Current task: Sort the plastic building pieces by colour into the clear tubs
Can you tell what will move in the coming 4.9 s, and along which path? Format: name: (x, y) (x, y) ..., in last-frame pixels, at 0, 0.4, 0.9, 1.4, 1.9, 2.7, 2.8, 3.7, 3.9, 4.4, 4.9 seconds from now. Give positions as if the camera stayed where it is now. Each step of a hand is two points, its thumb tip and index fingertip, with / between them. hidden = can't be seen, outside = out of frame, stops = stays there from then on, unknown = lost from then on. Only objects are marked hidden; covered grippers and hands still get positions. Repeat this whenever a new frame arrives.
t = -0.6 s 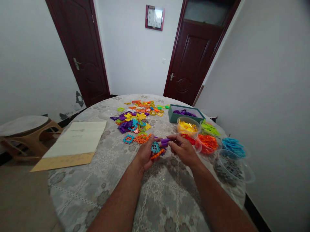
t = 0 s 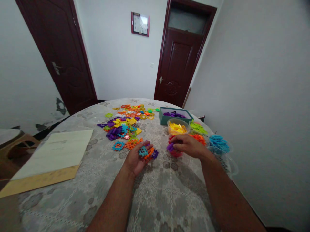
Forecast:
orange frame piece: (150, 153) (149, 152) (150, 150) (156, 147) (188, 136) hidden hidden hidden hidden hidden hidden
blue gear piece: (143, 152) (142, 150) (143, 150) (144, 153) (142, 152) (143, 152) (143, 152) (157, 148) (158, 148) (201, 135) (218, 140)
left hand: (146, 142)/(148, 143) (142, 141)/(146, 141) (143, 144)/(146, 139) (146, 145)/(145, 138) (141, 142)/(143, 138) (136, 139)/(143, 139) (136, 139)/(144, 139) (156, 147)/(154, 144) (156, 146)/(154, 144) (144, 142)/(142, 140) (138, 140)/(136, 141)
right hand: (174, 145)/(170, 143) (174, 127)/(171, 124) (152, 153)/(150, 148) (160, 147)/(159, 141) (192, 137)/(190, 131) (166, 150)/(161, 144) (156, 157)/(150, 150) (162, 148)/(161, 148) (162, 147)/(161, 147) (208, 137)/(207, 135) (224, 142)/(222, 140)

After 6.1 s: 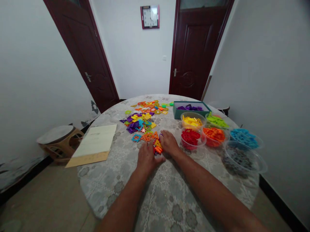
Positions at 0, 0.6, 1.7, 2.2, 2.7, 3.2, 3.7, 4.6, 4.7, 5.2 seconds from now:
dark purple square piece: hidden hidden (163, 149) (159, 146) (157, 144) (145, 138) (144, 133) (153, 134) stops
handful of red, orange and yellow pieces: (157, 148) hidden (162, 151) (159, 149) (157, 146) (149, 145) (149, 139) (155, 140) stops
purple grid piece: hidden hidden hidden hidden hidden hidden (156, 145) (165, 143) (170, 143) hidden
orange gear ring: hidden hidden hidden hidden hidden (152, 143) (151, 138) (157, 142) (158, 141) (159, 143)
left hand: (161, 158)/(154, 141) (158, 149)/(159, 138) (164, 154)/(164, 147) (161, 151)/(159, 140) (159, 149)/(158, 139) (152, 143)/(149, 137) (151, 137)/(150, 135) (160, 138)/(157, 134) (161, 139)/(159, 134) (163, 140)/(160, 136)
right hand: (161, 136)/(160, 132) (159, 143)/(156, 147) (170, 139)/(169, 138) (169, 139)/(167, 139) (166, 140)/(165, 140) (162, 142)/(162, 142) (158, 144)/(160, 143) (168, 140)/(164, 138) (171, 140)/(168, 139) (184, 115)/(181, 113)

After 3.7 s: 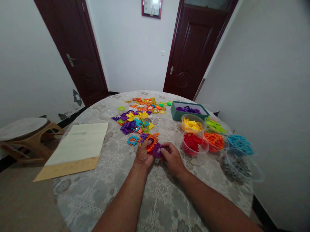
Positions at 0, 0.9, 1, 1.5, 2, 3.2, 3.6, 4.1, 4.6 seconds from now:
dark purple square piece: (144, 137) (154, 139) (155, 139) (157, 141) (161, 145) (164, 147) (166, 146) (173, 139) (182, 124)
handful of red, orange and yellow pieces: (149, 144) (156, 145) (157, 145) (159, 146) (162, 151) (164, 153) (164, 154) (164, 153) (163, 150)
purple grid piece: (157, 150) (168, 149) (173, 149) hidden hidden hidden hidden hidden hidden
orange gear ring: (151, 142) (158, 148) (159, 146) (161, 149) (164, 155) (166, 157) (166, 157) (166, 156) (165, 152)
left hand: (151, 142)/(150, 138) (162, 143)/(158, 137) (164, 144)/(159, 138) (166, 146)/(162, 141) (169, 153)/(168, 143) (170, 156)/(170, 149) (171, 157)/(170, 152) (170, 156)/(171, 151) (170, 151)/(168, 148)
right hand: (160, 149)/(161, 148) (171, 146)/(167, 143) (175, 146)/(171, 144) (187, 119)/(184, 116) (164, 142)/(162, 142) (167, 141)/(165, 140) (168, 142)/(169, 144) (175, 134)/(176, 137) (180, 127)/(177, 126)

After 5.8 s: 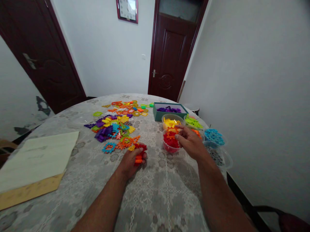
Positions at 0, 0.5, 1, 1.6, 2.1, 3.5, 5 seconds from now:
orange gear ring: (172, 133) (197, 127) (205, 129) hidden hidden hidden hidden
red gear piece: (141, 148) (145, 146) (145, 146) (148, 149) (173, 137) hidden hidden
yellow square piece: (131, 148) (135, 148) (136, 148) (139, 150) (138, 150) (164, 126) hidden
orange tube piece: (139, 160) (140, 160) (140, 160) (141, 163) (141, 163) (136, 156) (174, 120)
left hand: (144, 149)/(144, 148) (148, 150)/(146, 150) (148, 150)/(146, 149) (150, 153)/(150, 150) (150, 153)/(151, 149) (130, 141)/(140, 142) (137, 144)/(143, 145)
right hand: (176, 135)/(174, 127) (199, 129)/(201, 124) (207, 130)/(207, 127) (156, 145)/(154, 138) (178, 132)/(177, 131) (168, 125)/(166, 121) (181, 119)/(178, 114)

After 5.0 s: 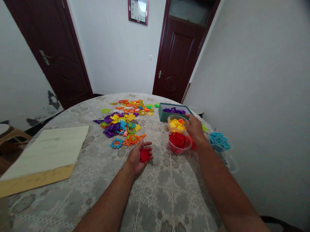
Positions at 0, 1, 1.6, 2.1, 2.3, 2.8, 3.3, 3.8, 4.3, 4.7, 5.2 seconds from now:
handful of blue and purple pieces: (112, 131) (112, 131) (112, 131) (117, 128) (122, 127) (130, 136) (138, 151) (139, 154) (142, 151) (141, 143) (138, 142)
left hand: (144, 141)/(150, 143) (154, 145)/(158, 148) (135, 141)/(133, 137) (125, 129)/(113, 123) (129, 125)/(119, 122) (134, 136)/(126, 133) (139, 148)/(135, 139) (144, 167)/(135, 143) (143, 155)/(139, 144) (138, 148)/(135, 138) (135, 145)/(135, 139)
right hand: (188, 120)/(186, 115) (184, 136)/(181, 131) (159, 159)/(152, 156) (150, 164)/(145, 158) (150, 164)/(144, 159) (151, 163)/(144, 160) (151, 163)/(144, 158) (152, 163)/(145, 156) (153, 162)/(145, 155) (153, 162)/(144, 155) (152, 160)/(146, 153)

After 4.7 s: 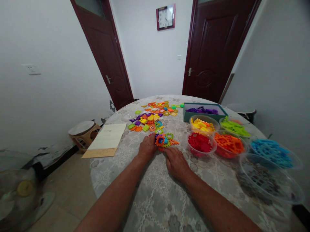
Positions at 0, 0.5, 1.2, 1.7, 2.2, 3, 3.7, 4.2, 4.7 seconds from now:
handful of blue and purple pieces: (159, 140) (158, 138) (141, 132) (148, 144) (152, 145) (155, 147) (154, 151) stops
left hand: (158, 144)/(156, 135) (155, 141)/(156, 136) (143, 130)/(142, 130) (148, 136)/(147, 137) (153, 138)/(153, 138) (157, 140)/(155, 139) (157, 144)/(156, 140) stops
right hand: (169, 159)/(162, 150) (169, 157)/(163, 149) (169, 157)/(164, 150) (168, 157)/(166, 155) (165, 156)/(165, 149) (168, 153)/(167, 143) (167, 153)/(165, 144) (166, 154)/(163, 146) (168, 154)/(166, 143)

